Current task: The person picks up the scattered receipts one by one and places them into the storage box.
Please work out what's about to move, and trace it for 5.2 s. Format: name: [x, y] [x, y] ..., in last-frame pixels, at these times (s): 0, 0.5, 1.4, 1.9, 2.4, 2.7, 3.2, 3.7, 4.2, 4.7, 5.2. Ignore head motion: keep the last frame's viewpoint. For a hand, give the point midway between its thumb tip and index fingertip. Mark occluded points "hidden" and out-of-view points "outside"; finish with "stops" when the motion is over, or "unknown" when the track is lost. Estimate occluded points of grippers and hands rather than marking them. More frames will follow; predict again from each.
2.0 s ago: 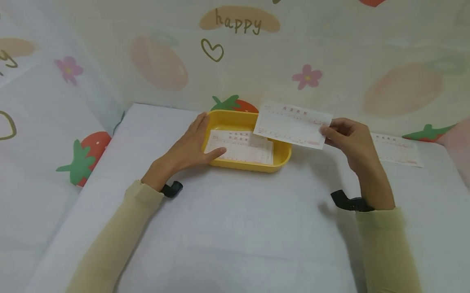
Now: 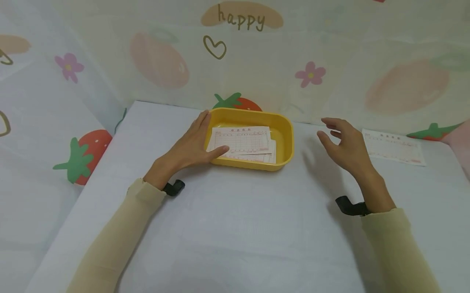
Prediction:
white receipt with red print: [393, 147] [393, 147] [393, 147] [393, 147] [393, 147] [393, 147] [384, 143] [384, 148] [383, 147] [385, 154] [381, 155]
right hand: [311, 128] [330, 134] [347, 140] [368, 131] [382, 134] [385, 141] [392, 145] [395, 143] [401, 153] [406, 160] [398, 157]

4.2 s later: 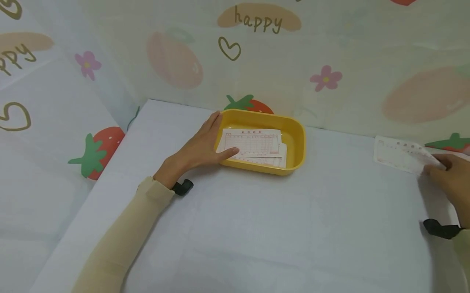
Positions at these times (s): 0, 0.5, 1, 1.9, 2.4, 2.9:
white receipt with red print: [406, 155] [409, 163] [407, 164] [347, 146] [300, 144] hidden
right hand: [416, 162] [422, 169] [414, 165] [353, 147] [314, 139] unknown

